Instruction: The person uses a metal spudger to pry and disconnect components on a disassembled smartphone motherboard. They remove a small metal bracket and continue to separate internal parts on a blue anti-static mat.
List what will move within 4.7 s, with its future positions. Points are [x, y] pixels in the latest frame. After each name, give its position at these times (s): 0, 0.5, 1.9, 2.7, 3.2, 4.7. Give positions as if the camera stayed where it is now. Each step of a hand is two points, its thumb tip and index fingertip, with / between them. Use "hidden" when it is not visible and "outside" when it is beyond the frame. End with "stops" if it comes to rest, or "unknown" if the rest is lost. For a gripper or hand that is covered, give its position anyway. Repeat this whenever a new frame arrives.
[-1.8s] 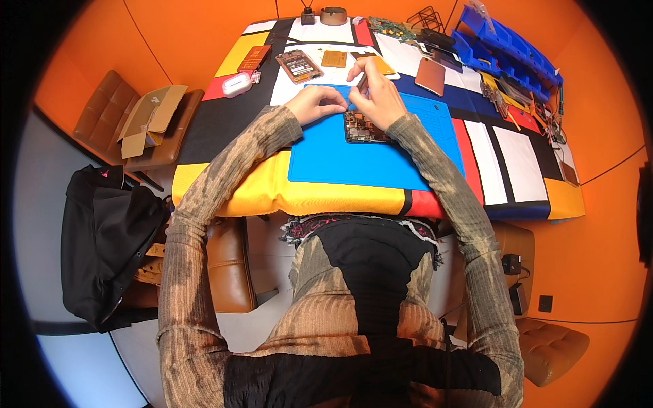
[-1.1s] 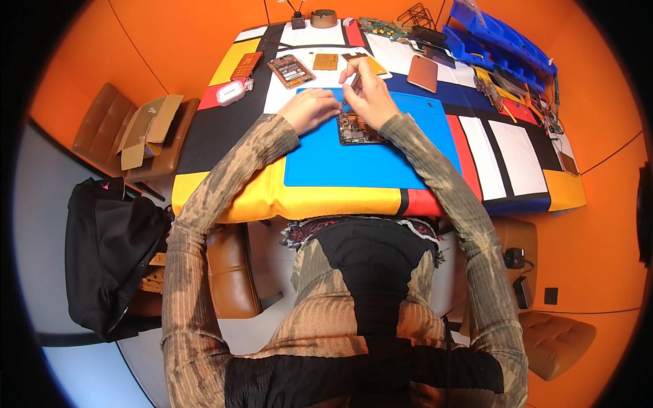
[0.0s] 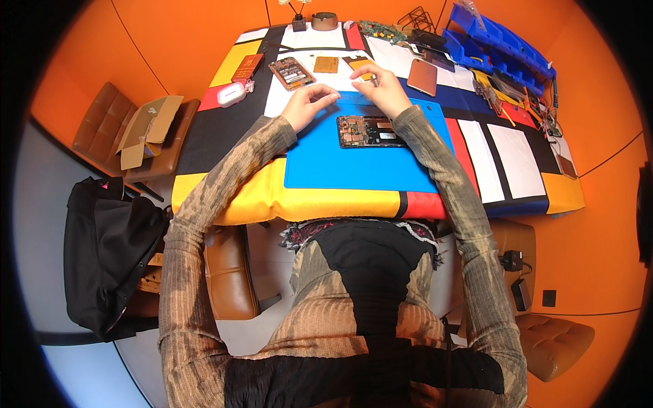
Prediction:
metal spudger: [371, 81] [361, 94] [354, 99] [354, 105] [349, 125] [362, 95]
left hand: [336, 98]/[338, 99] [335, 98]/[339, 97] [332, 89]/[333, 102] [330, 86]/[324, 103] [328, 83]/[325, 97] [337, 94]/[340, 102]
right hand: [354, 83]/[353, 78] [343, 101]/[345, 95] [333, 105]/[338, 103] [335, 125]/[339, 121] [344, 145]/[346, 135] [340, 100]/[348, 99]

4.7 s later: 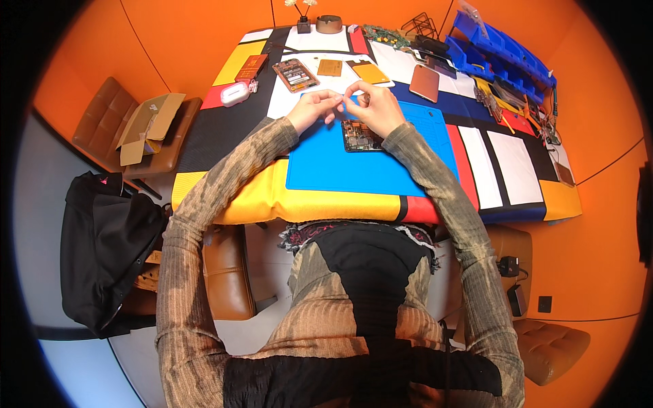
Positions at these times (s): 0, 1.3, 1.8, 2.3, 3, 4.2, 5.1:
left hand: [340, 97]/[343, 106] [338, 102]/[344, 108] [339, 106]/[343, 113] [340, 106]/[344, 113] [336, 98]/[344, 104] [337, 98]/[344, 105] [347, 135]/[355, 116]
right hand: [343, 103]/[351, 102] [341, 110]/[349, 105] [342, 115]/[348, 110] [345, 113]/[350, 111] [386, 101]/[390, 98] [385, 97]/[388, 99] [358, 85]/[356, 87]

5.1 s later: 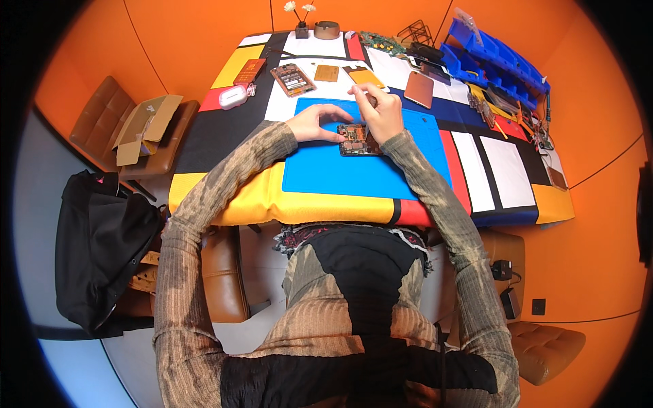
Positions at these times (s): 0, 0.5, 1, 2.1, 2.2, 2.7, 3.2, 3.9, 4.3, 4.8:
metal spudger: [368, 102] [374, 99] [373, 110] [391, 104] [386, 107] [373, 118] [377, 115] [372, 99] stops
smartphone motherboard: [352, 139] [352, 139] [352, 139] [336, 99] [336, 97] [335, 94] [336, 94] [339, 103] [342, 110] [341, 110]
left hand: [342, 141]/[351, 122] [344, 145]/[353, 121] [345, 159]/[350, 124] [327, 98]/[328, 93] [325, 96]/[326, 91] [322, 96]/[326, 91] [323, 94]/[326, 90] [325, 97]/[327, 95] [329, 104]/[335, 98] [330, 103]/[335, 97]
right hand: [354, 91]/[352, 93] [359, 88]/[360, 84] [366, 84]/[364, 82] [386, 73]/[385, 74] [382, 75]/[381, 76] [359, 89]/[361, 87] [367, 84]/[366, 82] [361, 90]/[365, 80] stops

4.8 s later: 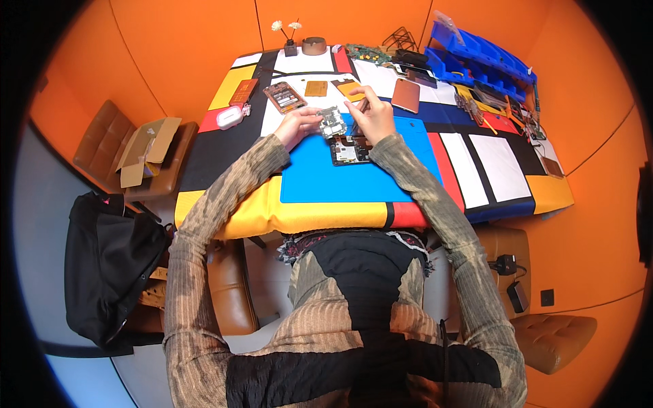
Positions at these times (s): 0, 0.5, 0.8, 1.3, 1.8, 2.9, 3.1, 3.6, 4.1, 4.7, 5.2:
smartphone motherboard: [332, 122] [332, 122] [332, 123] [332, 124] [335, 125] [341, 145] [340, 146] [344, 151] stops
left hand: [320, 117]/[325, 110] [321, 116]/[325, 112] [321, 116]/[326, 111] [322, 116]/[326, 111] [323, 119]/[328, 113] [331, 135]/[333, 131] [334, 136]/[332, 132] [335, 139]/[333, 136] [341, 147]/[336, 138] [339, 144]/[342, 138] [337, 143]/[342, 137]

